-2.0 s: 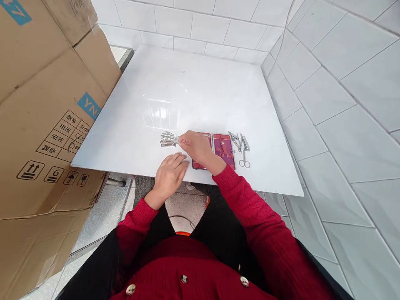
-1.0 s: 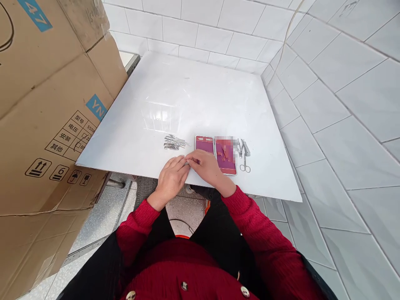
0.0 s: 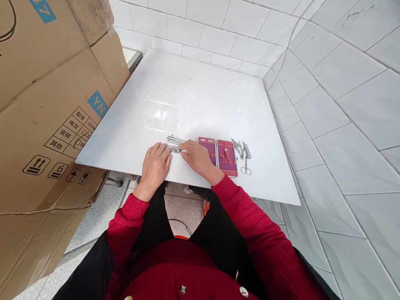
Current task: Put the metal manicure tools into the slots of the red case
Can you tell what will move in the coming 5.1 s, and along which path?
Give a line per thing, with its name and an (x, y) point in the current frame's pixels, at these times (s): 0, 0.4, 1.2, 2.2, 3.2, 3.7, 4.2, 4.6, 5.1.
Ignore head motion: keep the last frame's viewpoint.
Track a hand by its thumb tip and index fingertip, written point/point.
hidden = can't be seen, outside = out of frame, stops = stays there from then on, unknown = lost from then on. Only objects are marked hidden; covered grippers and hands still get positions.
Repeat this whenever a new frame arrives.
right hand: (183, 152)/(177, 151) (185, 145)/(183, 148) (183, 145)/(181, 149) (183, 145)/(181, 149) (184, 140)/(183, 144) (183, 141)/(182, 146) (180, 141)/(182, 144) (184, 144)/(183, 148) (188, 144)/(186, 146)

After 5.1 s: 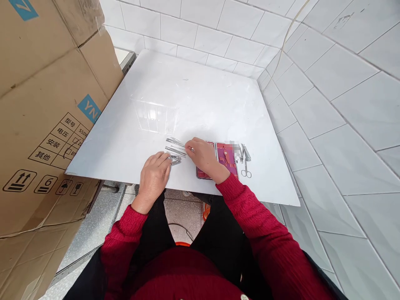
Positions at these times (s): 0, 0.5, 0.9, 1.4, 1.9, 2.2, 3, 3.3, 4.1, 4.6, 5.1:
short thin metal pick: hidden hidden (172, 140) (172, 140) (173, 137) (181, 132) (202, 142) (201, 142) (200, 146) (200, 149) (200, 152)
left hand: (169, 164)/(175, 162) (169, 163)/(174, 162) (169, 163)/(174, 162) (169, 164)/(174, 162) (169, 164)/(173, 161) (169, 163)/(173, 162) (190, 182)/(201, 177) stops
right hand: (188, 148)/(185, 151) (187, 146)/(183, 149) (185, 142)/(181, 146) (180, 140)/(181, 146) (180, 142)/(178, 144) (187, 139)/(184, 141) (204, 146)/(200, 135) (203, 147)/(198, 135) (204, 145)/(197, 140) (205, 145)/(196, 141) (205, 147)/(195, 146)

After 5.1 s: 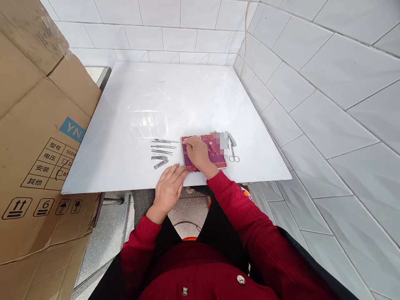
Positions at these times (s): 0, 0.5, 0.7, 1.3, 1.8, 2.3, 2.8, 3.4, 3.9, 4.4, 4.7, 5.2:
flat metal tweezers: (162, 152) (162, 152) (162, 152) (162, 152) (162, 152) (162, 152) (162, 152) (162, 152) (160, 152) (161, 149) (172, 141) (186, 140)
right hand: (190, 144)/(181, 144) (184, 144)/(180, 145) (184, 145)/(180, 145) (180, 146)/(177, 148) (167, 150)/(169, 155) (167, 147)/(168, 152) (165, 150)/(167, 156) (164, 153)/(166, 157) (164, 152)/(165, 155) (164, 147)/(163, 151) (172, 144)/(174, 145) (185, 141)/(182, 129)

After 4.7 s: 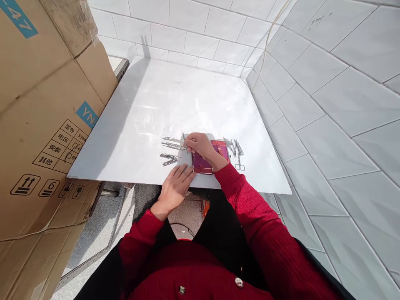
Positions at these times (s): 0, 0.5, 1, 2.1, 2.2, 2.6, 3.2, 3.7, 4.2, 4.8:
flat metal tweezers: (184, 140) (197, 141) (195, 142) (196, 150) (196, 150) hidden hidden hidden (196, 151) (196, 151)
slim metal cuticle tool: (171, 144) (171, 144) (171, 144) (171, 144) (171, 144) (171, 144) (171, 147) (177, 146) (198, 142) (196, 144)
right hand: (184, 143)/(186, 144) (197, 142)/(195, 130) (196, 142)/(193, 134) (200, 142)/(193, 143) (199, 142)/(192, 143) (194, 144)/(189, 144) (175, 146)/(176, 151) (180, 148)/(176, 150) (199, 143)/(196, 133) (199, 143)/(194, 138)

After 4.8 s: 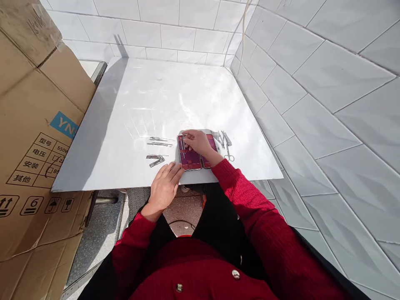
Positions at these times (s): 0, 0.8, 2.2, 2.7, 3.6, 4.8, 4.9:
right hand: (185, 140)/(179, 135) (187, 140)/(181, 140) (178, 146)/(172, 146) (194, 156)/(192, 149) (194, 155)/(192, 149) (168, 145)/(169, 151) (168, 144)/(168, 149)

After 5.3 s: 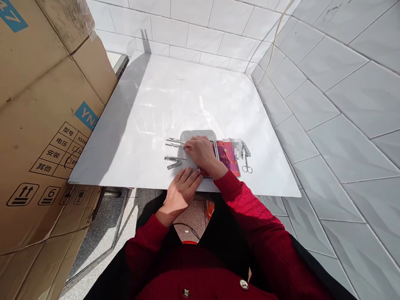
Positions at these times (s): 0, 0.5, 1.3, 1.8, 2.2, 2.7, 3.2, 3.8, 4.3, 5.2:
flat metal nail file: (174, 140) (174, 140) (174, 140) (174, 140) (174, 140) (173, 141) (176, 137) (203, 133) (204, 143) (203, 148)
right hand: (186, 147)/(184, 151) (185, 149)/(184, 154) (182, 149)/(182, 153) (182, 142)/(183, 146) (182, 141)/(182, 146) (183, 142)/(181, 146) (185, 141)/(181, 145) (204, 141)/(202, 129) (205, 144)/(203, 133) (211, 143)/(202, 142)

